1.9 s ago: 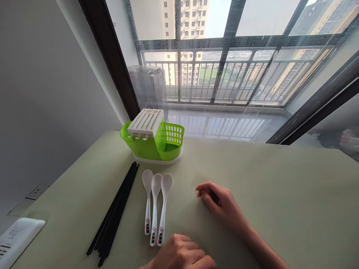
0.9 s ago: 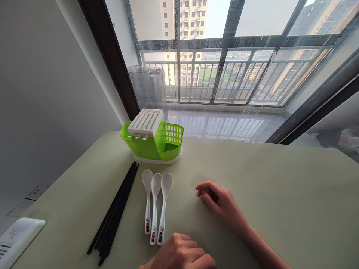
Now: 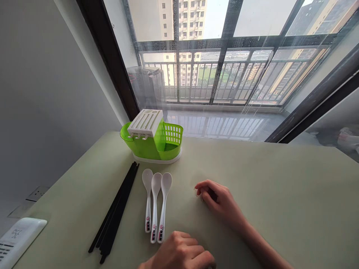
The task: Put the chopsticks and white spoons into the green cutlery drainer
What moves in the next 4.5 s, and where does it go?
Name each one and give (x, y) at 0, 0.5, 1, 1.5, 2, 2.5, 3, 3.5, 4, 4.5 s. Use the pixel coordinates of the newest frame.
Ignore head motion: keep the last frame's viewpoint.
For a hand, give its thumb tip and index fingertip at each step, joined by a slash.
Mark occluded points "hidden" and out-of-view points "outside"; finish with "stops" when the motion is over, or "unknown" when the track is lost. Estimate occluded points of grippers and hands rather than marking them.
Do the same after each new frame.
bundle of black chopsticks: (116, 211) (116, 211) (116, 211) (116, 211) (116, 211) (119, 207) (114, 207) (113, 207) (118, 196) (118, 186)
left hand: (211, 260)/outside (208, 259)/outside (207, 258)/outside (163, 234)/(175, 246) (110, 213)/(95, 199) (120, 212)/(110, 199) (114, 214)/(106, 206) (112, 214)/(103, 207) (114, 204)/(110, 211) (105, 201)/(110, 200)

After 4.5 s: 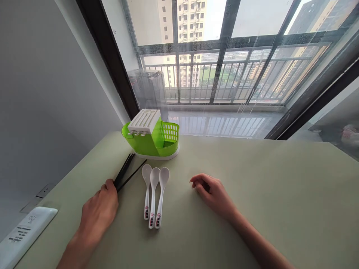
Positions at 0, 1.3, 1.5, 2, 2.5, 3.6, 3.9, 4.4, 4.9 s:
three white spoons: (154, 192) (154, 192) (154, 192) (154, 192) (154, 192) (153, 186) (152, 186) (155, 183) (158, 183)
bundle of black chopsticks: (119, 180) (199, 202) (202, 204) (204, 205) (202, 209) (200, 218) stops
left hand: (108, 193)/(113, 193) (197, 216)/(200, 217) (196, 221)/(198, 216) (196, 218)/(198, 217) (202, 212)/(195, 200) (157, 188)/(145, 169) (157, 191)/(142, 174) (155, 190)/(152, 179) (155, 190)/(153, 186)
right hand: (198, 184)/(191, 185) (202, 172)/(201, 167) (205, 173)/(200, 170) (206, 179)/(198, 175) (207, 177)/(200, 173) (210, 174)/(208, 169) stops

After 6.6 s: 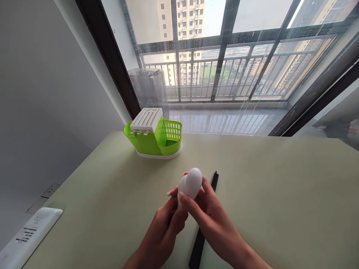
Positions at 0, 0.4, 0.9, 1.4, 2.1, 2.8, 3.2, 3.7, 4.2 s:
three white spoons: (188, 191) (200, 194) (229, 197) (246, 192) (248, 211) (246, 212) stops
left hand: (184, 206)/(191, 198) (196, 216)/(195, 225) (201, 223)/(203, 216) (192, 210)/(193, 208) (192, 213)/(194, 209) (192, 213)/(196, 212) (192, 214)/(196, 213) (190, 212)/(195, 211) (184, 204)/(187, 203)
right hand: (184, 193)/(182, 183) (204, 176)/(207, 160) (220, 161)/(224, 155) (225, 160)/(229, 160) (228, 176)/(228, 180) (229, 178)/(227, 181) (228, 177)/(228, 181) (229, 176)/(230, 178) (228, 177)/(230, 178)

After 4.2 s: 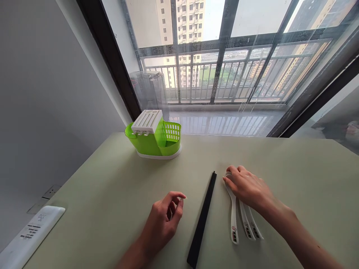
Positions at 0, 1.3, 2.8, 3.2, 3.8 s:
green cutlery drainer: (154, 137) (154, 137) hidden (186, 142) (209, 145)
right hand: (226, 177)/(228, 178) (240, 155)/(234, 165) stops

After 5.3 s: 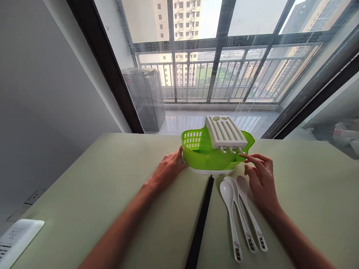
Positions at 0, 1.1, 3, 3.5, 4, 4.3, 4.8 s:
green cutlery drainer: (218, 149) (230, 151) (226, 153) stops
pair of black chopsticks: hidden hidden (196, 222) (198, 192) (216, 180) (208, 188) (210, 197)
left hand: (186, 166)/(185, 146) (188, 167)/(194, 157) (203, 207)/(195, 206) (190, 205)/(195, 207) (204, 197)/(208, 197) (207, 200)/(211, 192) (206, 210)/(206, 201)
right hand: (248, 166)/(241, 157) (262, 167)/(255, 163) unknown

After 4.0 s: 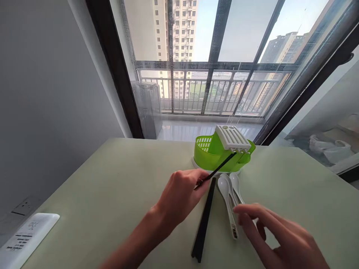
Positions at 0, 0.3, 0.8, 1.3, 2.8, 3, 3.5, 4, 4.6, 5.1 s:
pair of black chopsticks: (216, 170) (210, 176) (213, 181) (229, 120) (212, 132) stops
pair of black chopsticks: hidden hidden hidden hidden hidden hidden hidden hidden (207, 200) (198, 199)
left hand: (208, 183)/(210, 183) (210, 184)/(213, 178) (209, 194)/(209, 187) (177, 169)/(178, 173) (183, 173)/(184, 178) (184, 174)/(184, 178) stops
right hand: (242, 215)/(236, 213) (223, 181)/(221, 166) (217, 169)/(221, 176) (243, 101)/(249, 110) (222, 210)/(214, 214) (212, 216)/(209, 220) (204, 221)/(206, 227) (199, 223)/(204, 229) (198, 227)/(204, 235) (192, 226)/(202, 233)

